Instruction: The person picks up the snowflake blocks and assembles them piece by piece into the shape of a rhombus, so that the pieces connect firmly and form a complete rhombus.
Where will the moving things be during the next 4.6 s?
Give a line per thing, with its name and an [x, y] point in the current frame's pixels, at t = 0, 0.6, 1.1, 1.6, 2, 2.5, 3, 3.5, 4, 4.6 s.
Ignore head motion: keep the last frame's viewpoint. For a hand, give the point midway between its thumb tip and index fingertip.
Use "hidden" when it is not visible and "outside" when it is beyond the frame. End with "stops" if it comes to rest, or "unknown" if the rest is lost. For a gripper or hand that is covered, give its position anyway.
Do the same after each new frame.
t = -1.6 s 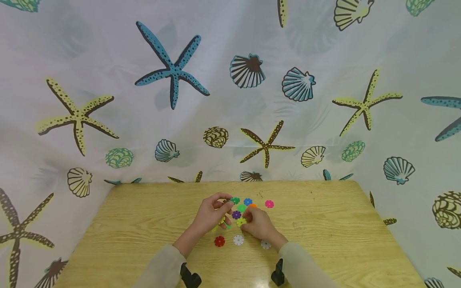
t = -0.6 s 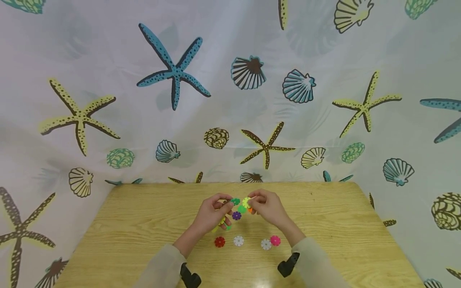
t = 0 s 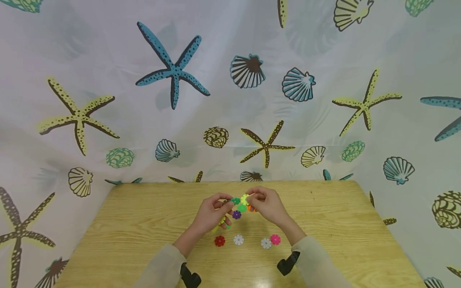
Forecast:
yellow snowflake block: [245, 199] [245, 200] [242, 200] [243, 200] [243, 200] [245, 202] [244, 201] [242, 203] [236, 200] [235, 199]
right hand: [233, 191] [232, 192] [231, 192] [231, 193] [231, 193] [233, 193] [232, 192] [231, 194] [232, 207] [226, 229]

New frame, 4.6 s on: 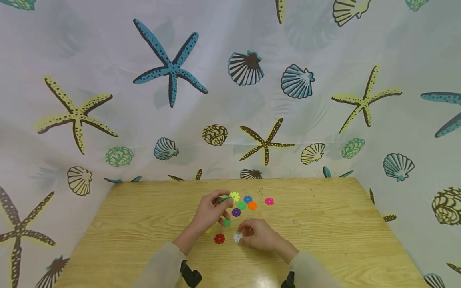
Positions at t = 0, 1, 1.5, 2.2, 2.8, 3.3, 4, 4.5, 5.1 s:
multicolored chain of snowflake blocks: [220, 208] [219, 208] [218, 208] [219, 209] [221, 209] [223, 210] [223, 210] [223, 213] [221, 221]
white snowflake block: [238, 238] [239, 239] [240, 226] [246, 203] [247, 200] [247, 200] [245, 200] [244, 202] [240, 203]
left hand: [221, 191] [219, 193] [218, 193] [220, 194] [223, 195] [224, 196] stops
right hand: [226, 227] [226, 229] [228, 214] [233, 194] [232, 191] [232, 191] [230, 193] [229, 194] [236, 198]

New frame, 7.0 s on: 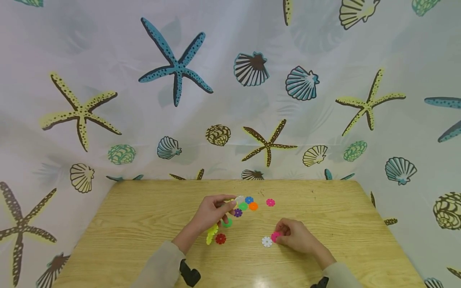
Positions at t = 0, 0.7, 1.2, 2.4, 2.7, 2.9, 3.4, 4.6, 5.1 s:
yellow snowflake block: hidden hidden hidden [235, 202] [236, 203] [236, 204] [236, 204] [235, 216] [232, 213]
white snowflake block: [240, 200] [241, 201] [241, 202] [245, 203] [245, 203] [244, 204] [245, 204] [241, 209] [237, 204]
pink snowflake block: [276, 237] [270, 215] [262, 200] [255, 200] [255, 201] [254, 201] [252, 201] [248, 205] [242, 198]
right hand: [259, 226] [253, 205] [247, 191] [241, 191] [240, 192] stops

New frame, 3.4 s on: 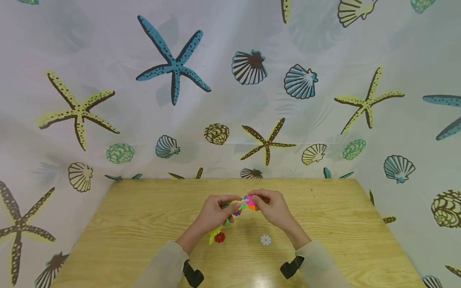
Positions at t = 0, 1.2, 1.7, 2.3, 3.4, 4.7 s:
yellow snowflake block: [235, 202] [234, 215] [231, 211] [228, 205] stops
white snowflake block: [243, 202] [240, 208] [235, 203] [231, 196] stops
pink snowflake block: [251, 200] [246, 204] [240, 196] [234, 189] stops
white snowflake block: [266, 240] [266, 240] [266, 240] [266, 240] [264, 239] [247, 203]
left hand: [229, 196] [230, 198] [227, 191] [222, 185] [222, 183] [223, 179]
right hand: [236, 190] [233, 192] [236, 192] [246, 213] [250, 228] [235, 199]

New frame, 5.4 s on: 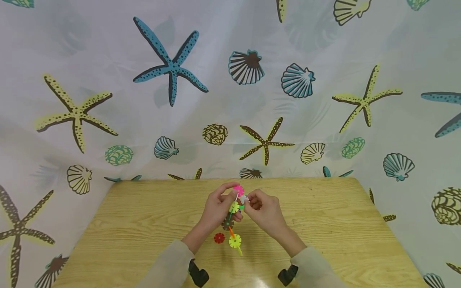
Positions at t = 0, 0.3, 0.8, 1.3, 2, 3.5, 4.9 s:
multicolored chain of snowflake blocks: [228, 222] [229, 222] [229, 223] [230, 223] [243, 230] [244, 228] [239, 227]
yellow snowflake block: [234, 207] [235, 207] [236, 208] [237, 208] [240, 215] [237, 213] [233, 213]
pink snowflake block: [238, 190] [239, 190] [240, 192] [241, 191] [235, 196] [230, 196] [226, 194]
white snowflake block: [244, 199] [244, 199] [244, 198] [245, 197] [242, 201] [238, 201] [235, 201]
left hand: [225, 182] [226, 183] [227, 185] [229, 185] [228, 192] [223, 193] [221, 192]
right hand: [232, 196] [233, 196] [232, 198] [231, 197] [229, 198] [256, 193] [254, 197]

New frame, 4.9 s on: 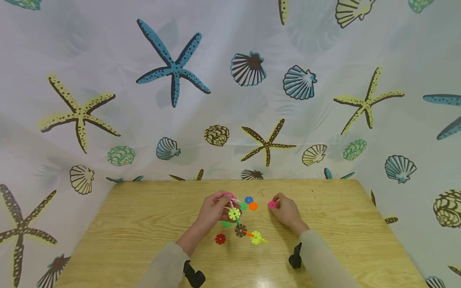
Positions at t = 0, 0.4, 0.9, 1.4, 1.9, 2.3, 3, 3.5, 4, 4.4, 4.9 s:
yellow snowflake block: [234, 214] [234, 213] [235, 212] [235, 212] [235, 212] [236, 213] [237, 213] [236, 217] [237, 222] [231, 222] [231, 223]
pink snowflake block: [228, 195] [227, 195] [228, 195] [228, 195] [228, 195] [228, 195] [230, 196] [230, 197] [225, 206] [220, 208] [220, 208]
pink snowflake block: [272, 205] [271, 205] [266, 200] [258, 201] [252, 204] [247, 204] [245, 204] [244, 207] [242, 210] [236, 210] [236, 210]
left hand: [222, 193] [221, 193] [222, 193] [222, 193] [223, 193] [222, 193] [224, 193] [223, 193] [228, 201] [224, 202] [224, 203]
right hand: [255, 198] [253, 198] [250, 194] [244, 195] [237, 196] [234, 196] [232, 197] [231, 198] [231, 198] [238, 193] [241, 196]

